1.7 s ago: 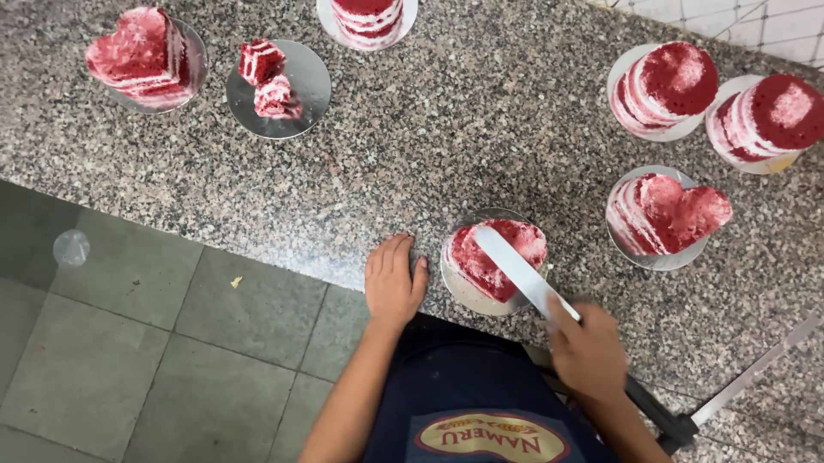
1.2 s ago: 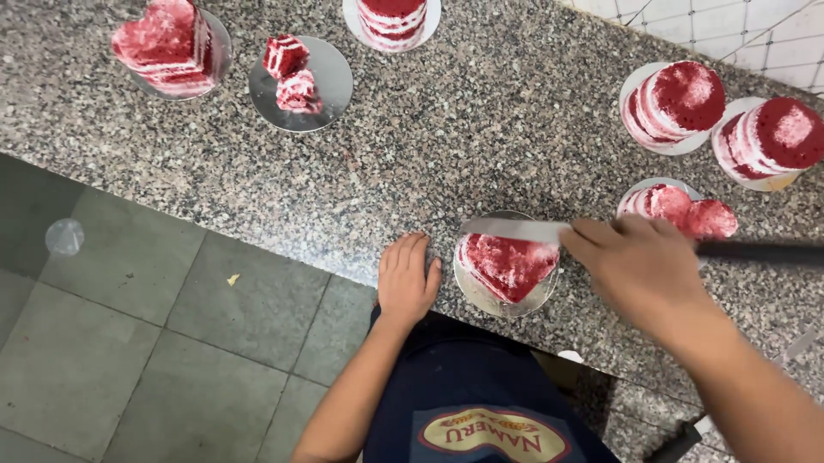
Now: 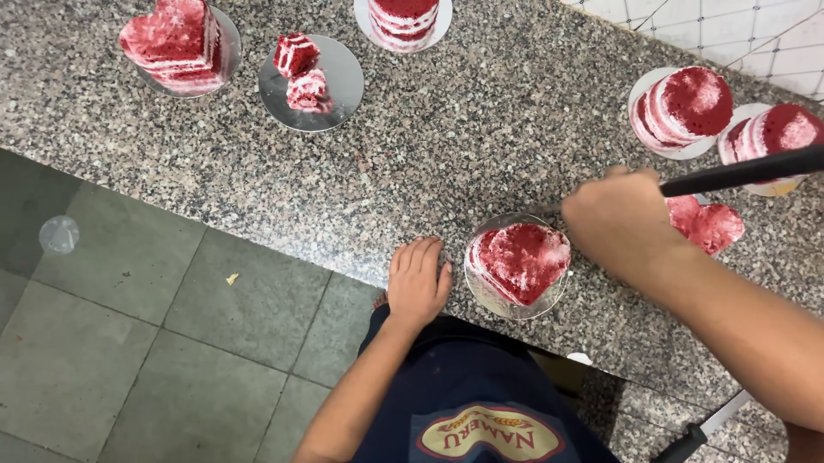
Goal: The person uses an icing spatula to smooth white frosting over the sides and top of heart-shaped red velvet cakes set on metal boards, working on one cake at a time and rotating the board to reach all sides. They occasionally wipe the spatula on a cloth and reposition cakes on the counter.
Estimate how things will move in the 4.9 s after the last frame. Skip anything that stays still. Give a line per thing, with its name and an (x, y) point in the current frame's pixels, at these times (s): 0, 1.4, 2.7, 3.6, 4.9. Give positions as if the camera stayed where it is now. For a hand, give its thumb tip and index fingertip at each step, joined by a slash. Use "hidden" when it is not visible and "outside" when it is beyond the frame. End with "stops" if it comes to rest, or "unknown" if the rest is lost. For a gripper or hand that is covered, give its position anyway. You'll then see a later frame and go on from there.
icing spatula with black handle: (659, 190) (540, 246) (664, 267) (555, 200) (579, 272)
left hand: (447, 266)/(437, 241) (451, 263)/(435, 236) (470, 268)/(438, 228) (479, 283)/(440, 232) (472, 283)/(448, 231)
right hand: (594, 221)/(598, 225) (520, 289)/(519, 270) (602, 325)/(579, 301) (526, 259)/(532, 251) (561, 316)/(550, 296)

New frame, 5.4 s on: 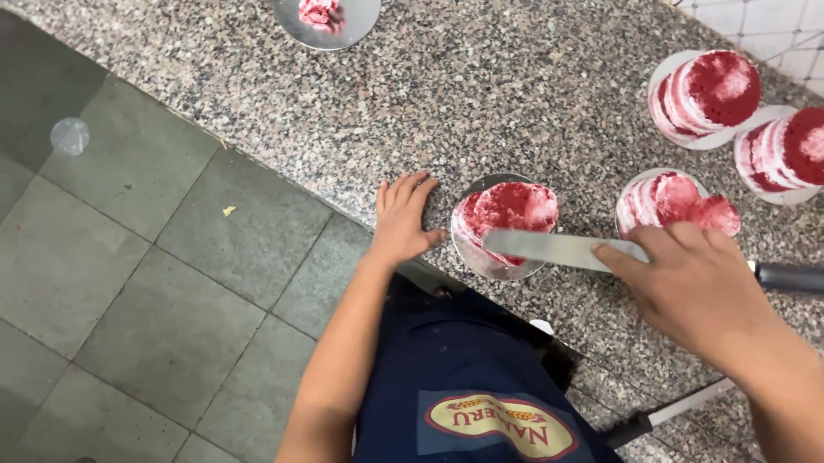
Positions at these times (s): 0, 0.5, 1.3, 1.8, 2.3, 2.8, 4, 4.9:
icing spatula with black handle: (631, 256) (570, 282) (577, 287) (563, 281) (587, 226) (565, 159) (590, 216) (525, 306)
left hand: (442, 237)/(433, 180) (441, 235)/(435, 181) (441, 231)/(434, 181) (419, 185)/(413, 161) (419, 184)/(416, 163) (416, 182)/(417, 162) (418, 177)/(418, 160) (424, 183)/(422, 163)
right hand: (644, 287)/(594, 247) (565, 306)/(571, 272) (570, 302)/(580, 271) (546, 297)/(555, 266) (612, 260)/(591, 225) (526, 179)/(523, 157) (586, 239)/(586, 214) (513, 325)/(524, 295)

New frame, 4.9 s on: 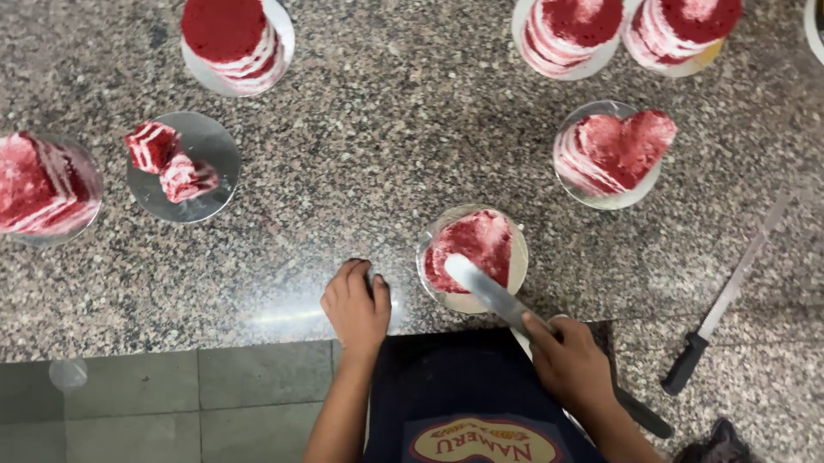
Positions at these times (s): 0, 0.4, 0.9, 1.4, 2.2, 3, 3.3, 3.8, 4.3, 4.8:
icing spatula with black handle: (534, 325) (619, 378) (583, 413) (576, 332) (549, 332) (551, 311) (526, 319) (548, 270) (501, 223) (525, 193)
right hand: (534, 348)/(527, 318) (625, 391)/(615, 391) (583, 419)/(580, 429) (576, 359)/(571, 331) (547, 353)/(546, 318) (544, 329)/(544, 298) (522, 336)/(519, 306) (566, 291)/(540, 264) (470, 264)/(466, 252) (532, 217)/(513, 193)

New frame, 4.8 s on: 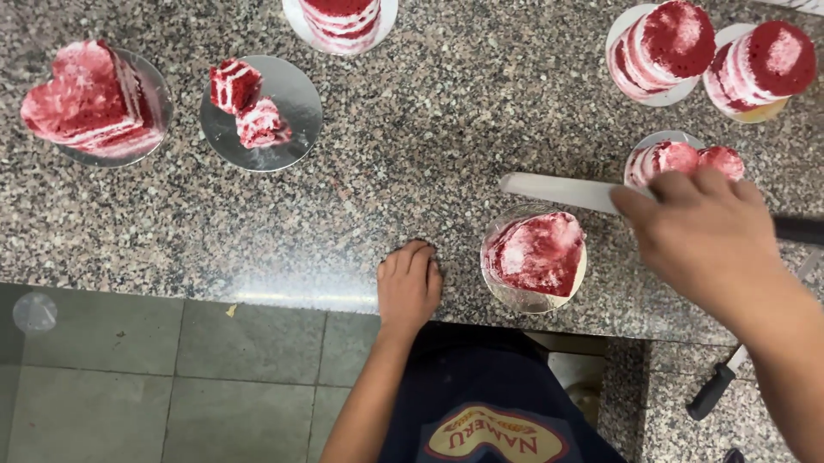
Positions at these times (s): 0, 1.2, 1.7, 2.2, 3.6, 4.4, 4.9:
icing spatula with black handle: (637, 202) (599, 328) (599, 394) outside outside outside outside
left hand: (433, 265)/(430, 249) (433, 266)/(430, 249) (512, 384)/(525, 362) (625, 367)/(641, 324) outside outside outside
right hand: (640, 226)/(623, 200) (585, 362)/(592, 322) (573, 416)/(600, 382) outside outside outside outside

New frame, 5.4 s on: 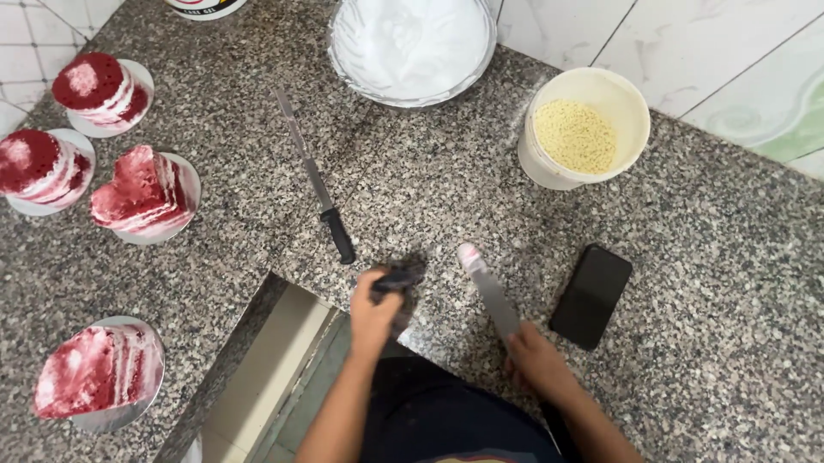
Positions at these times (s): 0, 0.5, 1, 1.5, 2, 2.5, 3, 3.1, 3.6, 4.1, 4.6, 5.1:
icing spatula with black handle: (510, 331) (375, 370) (367, 351) (514, 358) (514, 351) (517, 353) (607, 419) (622, 435) (640, 447) (576, 392) (416, 243) (406, 215)
dark crumpled cloth: (397, 286) (315, 332) (308, 311) (390, 268) (428, 268) (415, 292) (430, 272) (443, 263) (499, 231) (407, 393) outside outside
left hand: (395, 296)/(392, 281) (286, 347)/(303, 315) (294, 296)/(294, 287) (411, 287)/(392, 263) (446, 286)/(448, 263) (421, 315)/(422, 288) (429, 288)/(422, 256) (441, 285)/(438, 253) (488, 248)/(507, 228) (406, 395)/(417, 392) outside outside
right hand: (513, 334)/(515, 338) (387, 379)/(366, 349) (389, 378)/(360, 344) (509, 375)/(503, 343) (517, 374)/(515, 343) (519, 374)/(512, 340) (589, 446)/(587, 428) outside/(604, 449) outside/(611, 442) (564, 428)/(554, 406) (407, 273)/(413, 250) (325, 252)/(327, 217)

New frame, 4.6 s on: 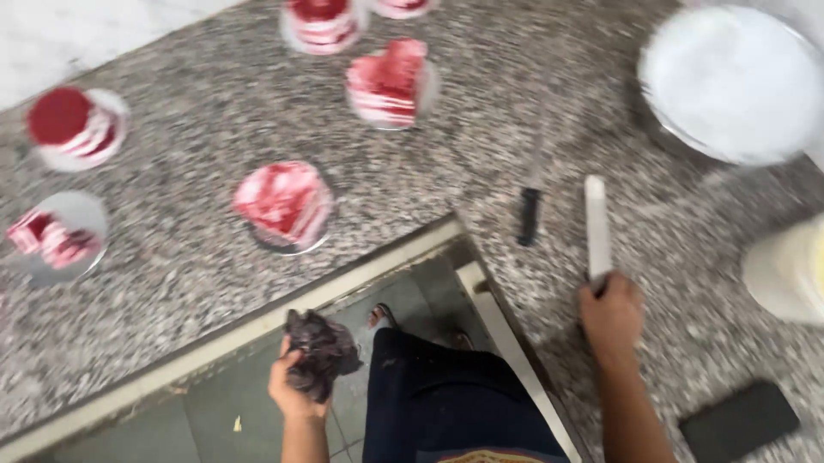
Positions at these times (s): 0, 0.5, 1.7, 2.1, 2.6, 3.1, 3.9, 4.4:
icing spatula with black handle: (600, 268) (609, 238) stops
heart-shaped red velvet cake on round board: (283, 205) (283, 205) (283, 205) (283, 205) (283, 208) (272, 214) (269, 210) (266, 211)
long serrated knife with black handle: (536, 167) (542, 165) (476, 120) (403, 123) (344, 127) (333, 140) (359, 150) (384, 143)
dark crumpled cloth: (319, 352) (177, 281) (238, 261) (235, 258) (233, 267) (221, 265) (251, 273) (290, 268)
left hand: (295, 355)/(301, 319) (174, 277)/(141, 272) (271, 266)/(259, 235) (265, 260)/(258, 235) (265, 267)/(254, 242) (248, 263)/(240, 243) (283, 277)/(271, 252) (313, 282)/(313, 255)
right hand: (581, 289)/(602, 274) (518, 223)/(546, 196) (427, 197)/(432, 185) (386, 224)/(389, 205) (347, 214)/(343, 191) (334, 226)/(335, 210) (333, 229)/(338, 215) (361, 231)/(361, 214)

